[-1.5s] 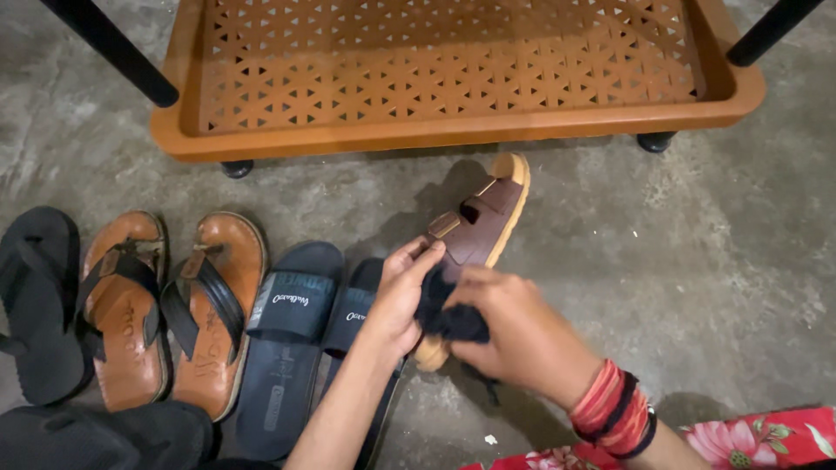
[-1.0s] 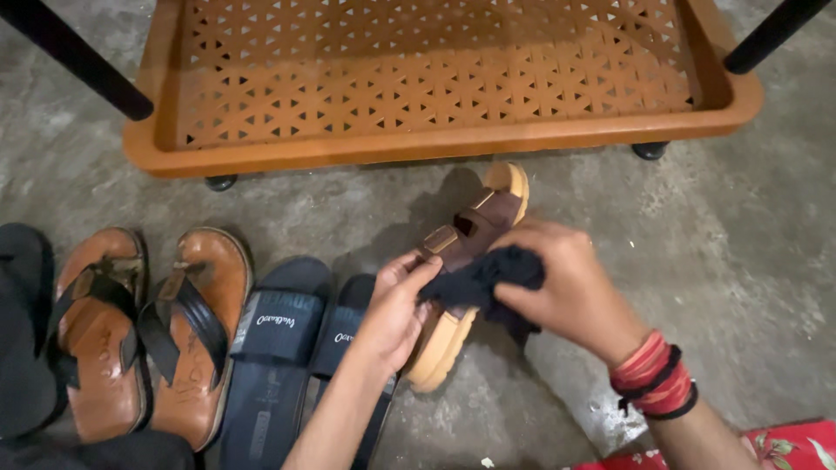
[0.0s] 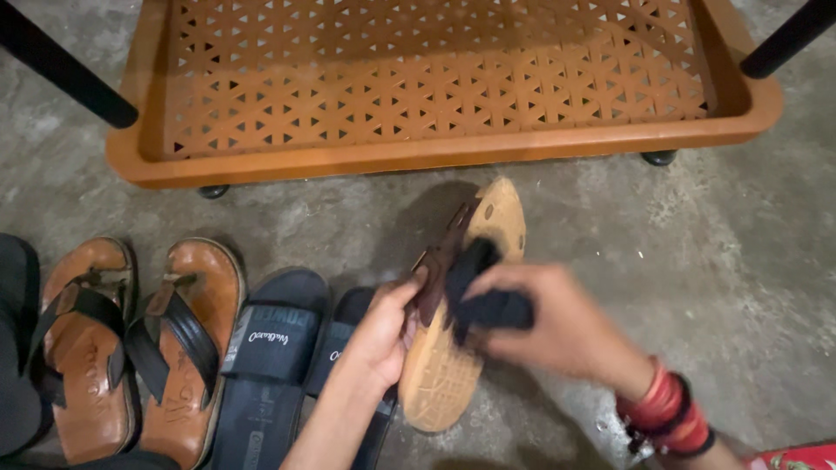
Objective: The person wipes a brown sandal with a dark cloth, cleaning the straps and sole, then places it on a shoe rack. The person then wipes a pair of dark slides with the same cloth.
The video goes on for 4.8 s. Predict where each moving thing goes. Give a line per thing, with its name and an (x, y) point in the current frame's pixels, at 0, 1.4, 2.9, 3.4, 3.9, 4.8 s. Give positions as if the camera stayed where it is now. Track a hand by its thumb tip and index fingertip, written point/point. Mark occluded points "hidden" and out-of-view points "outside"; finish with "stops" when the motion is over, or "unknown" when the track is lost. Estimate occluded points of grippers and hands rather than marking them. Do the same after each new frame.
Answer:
dark cloth: (483, 298) (511, 280) (506, 328) (514, 246) (566, 246) (493, 327)
right hand: (485, 340)/(474, 298) (531, 280)/(524, 232) (530, 337)/(496, 299) (492, 285)/(541, 192) (561, 246)/(578, 199) (523, 317)/(491, 284)

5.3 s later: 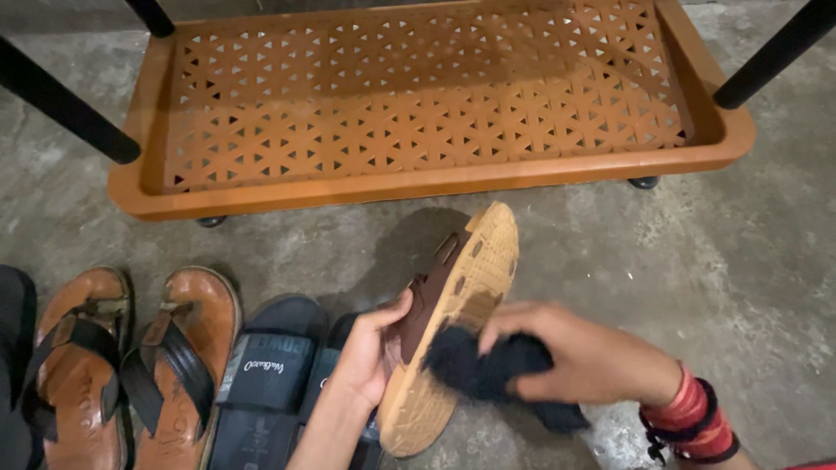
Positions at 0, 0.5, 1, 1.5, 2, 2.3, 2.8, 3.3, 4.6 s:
brown buckle sandal with tan sole: (448, 326) (453, 329) (448, 330) (443, 323) (444, 324) (448, 318) (447, 312) (447, 306) (444, 315)
dark cloth: (496, 368) (518, 340) (516, 329) (505, 283) (513, 272) (474, 366) (452, 414) (418, 442) (515, 264)
right hand: (516, 384)/(488, 354) (513, 354)/(501, 315) (511, 339)/(508, 305) (506, 309)/(508, 274) (526, 288)/(523, 265) (498, 376)/(473, 353) (475, 415)/(451, 381) (455, 451)/(427, 418) (522, 281)/(516, 252)

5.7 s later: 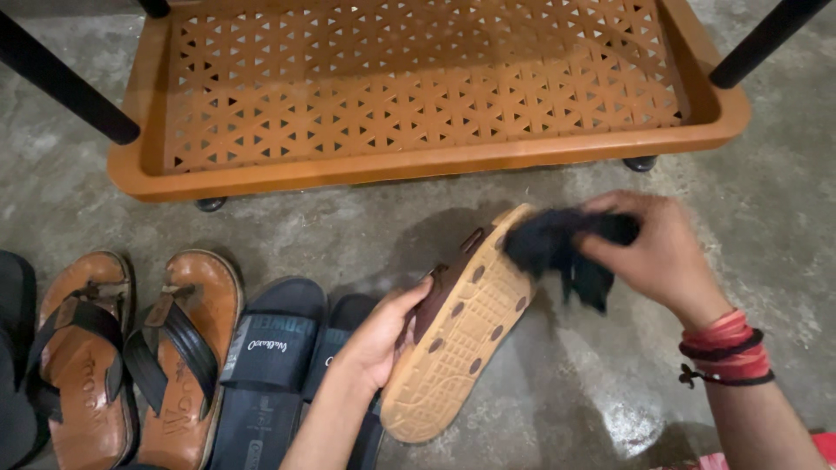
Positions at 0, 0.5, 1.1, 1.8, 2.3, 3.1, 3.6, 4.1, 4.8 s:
brown buckle sandal with tan sole: (462, 322) (458, 327) (457, 313) (450, 302) (452, 301) (458, 305) (492, 291) (482, 247) (663, 61)
dark cloth: (568, 245) (558, 246) (578, 227) (543, 240) (551, 228) (564, 274) (619, 319) stops
left hand: (427, 281)/(455, 293) (427, 284)/(451, 295) (416, 272)/(445, 279) (408, 269)/(439, 271) (410, 266)/(440, 269) (420, 275)/(433, 277) (512, 321)/(465, 297) (538, 342)/(521, 259) (600, 201)/(585, 72)
right hand: (574, 241)/(577, 219) (574, 240)/(567, 211) (589, 232)/(599, 211) (546, 274)/(541, 250) (574, 221)/(584, 200) (578, 273)/(583, 253) (579, 275)/(578, 265) (533, 302)/(539, 221) (701, 209)/(747, 104)

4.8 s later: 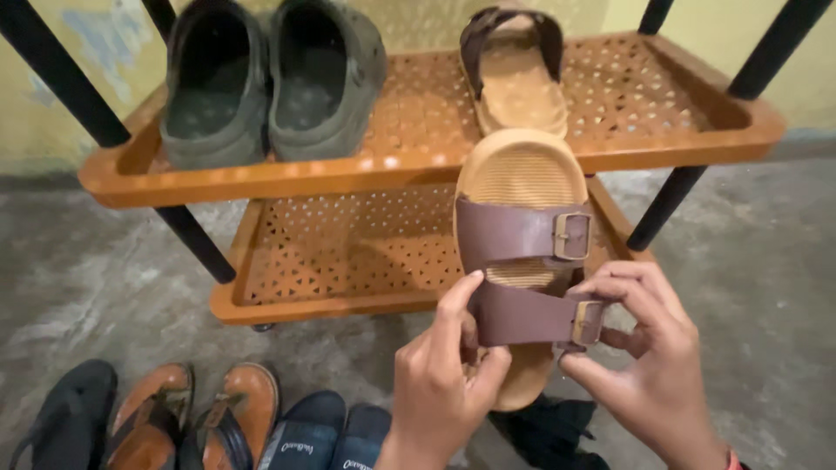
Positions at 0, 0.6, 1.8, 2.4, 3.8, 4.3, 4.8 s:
brown buckle sandal with tan sole: (522, 268) (591, 125) (612, 56) (598, 60) (600, 65) (587, 67) (584, 85)
left hand: (494, 344)/(473, 276) (567, 161)/(568, 59) (483, 105)/(465, 53) (481, 109)/(462, 58) (488, 111)/(481, 93) (492, 107)/(489, 91) (499, 90)/(486, 54)
right hand: (564, 352)/(574, 291) (661, 173)/(663, 93) outside (595, 82)/(628, 42) (618, 121)/(611, 105) (623, 116)/(614, 96) (498, 418)/(542, 375)

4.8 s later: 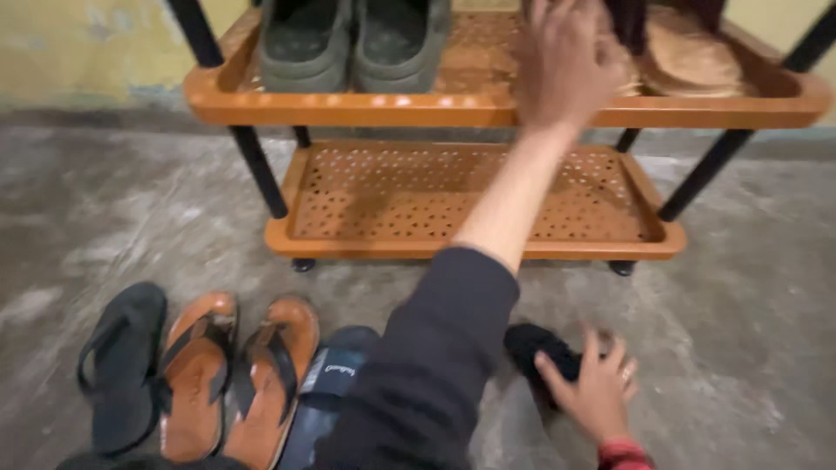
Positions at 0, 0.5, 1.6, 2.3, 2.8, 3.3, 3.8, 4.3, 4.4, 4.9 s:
dark cloth: (546, 358) (549, 370) (556, 356) (498, 338) (495, 337) (494, 336) (498, 337) (504, 332) (507, 327) (525, 313)
dark navy slide with white logo: (327, 398) (314, 416) (429, 374) (440, 380) (438, 376) (439, 378) (440, 382) (430, 376) (403, 374) (410, 385)
dark navy slide with white logo: hidden (388, 437) (501, 402) (511, 410) (512, 409) (512, 409) (512, 409) (512, 409) (512, 409) (517, 380)
left hand: (601, 41)/(592, 7) (409, 400)/(362, 349) (499, 386)/(478, 331) (506, 378)/(489, 319) (480, 376)/(450, 312) (436, 359)/(424, 321) (462, 377)/(438, 400) (430, 349)/(431, 349) (413, 349)/(413, 345) (419, 343)/(433, 337)
right hand: (543, 362)/(587, 327) (546, 394)/(565, 364) (546, 384)/(566, 351) (502, 368)/(518, 341) (500, 365)/(516, 336) (498, 363)/(514, 337) (503, 361)/(521, 337) (511, 357)/(526, 333) (515, 354)/(530, 330) (534, 335)/(549, 315)

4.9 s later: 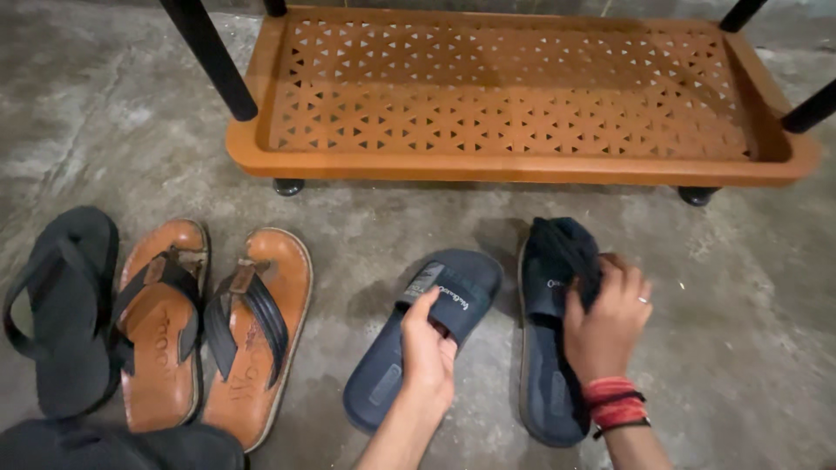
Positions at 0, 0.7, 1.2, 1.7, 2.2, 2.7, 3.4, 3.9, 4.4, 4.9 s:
dark cloth: (570, 256) (503, 299) (495, 317) (480, 318) (485, 313) (472, 314) (494, 254) (480, 253) (530, 247) (447, 272)
dark navy slide with white logo: (421, 339) (426, 322) (428, 319) (425, 312) (424, 307) (422, 324) (424, 300) (426, 308) (428, 284) (416, 298)
dark navy slide with white logo: (556, 337) (578, 316) stops
left hand: (432, 291)/(446, 283) (420, 267)/(447, 262) (419, 264)/(457, 258) (414, 255)/(442, 254) (427, 266)/(437, 264) (415, 271)/(458, 276) (480, 289)/(480, 281) (481, 296)/(480, 298) (478, 294)/(473, 307) (481, 313)/(486, 305)
right hand: (574, 281)/(596, 258) (518, 333)/(527, 294) (485, 340)/(503, 307) (474, 342)/(476, 291) (480, 331)/(482, 301) (474, 334)/(470, 298) (491, 267)/(489, 235) (480, 262)/(472, 234) (530, 249)/(522, 225) (453, 286)/(434, 264)

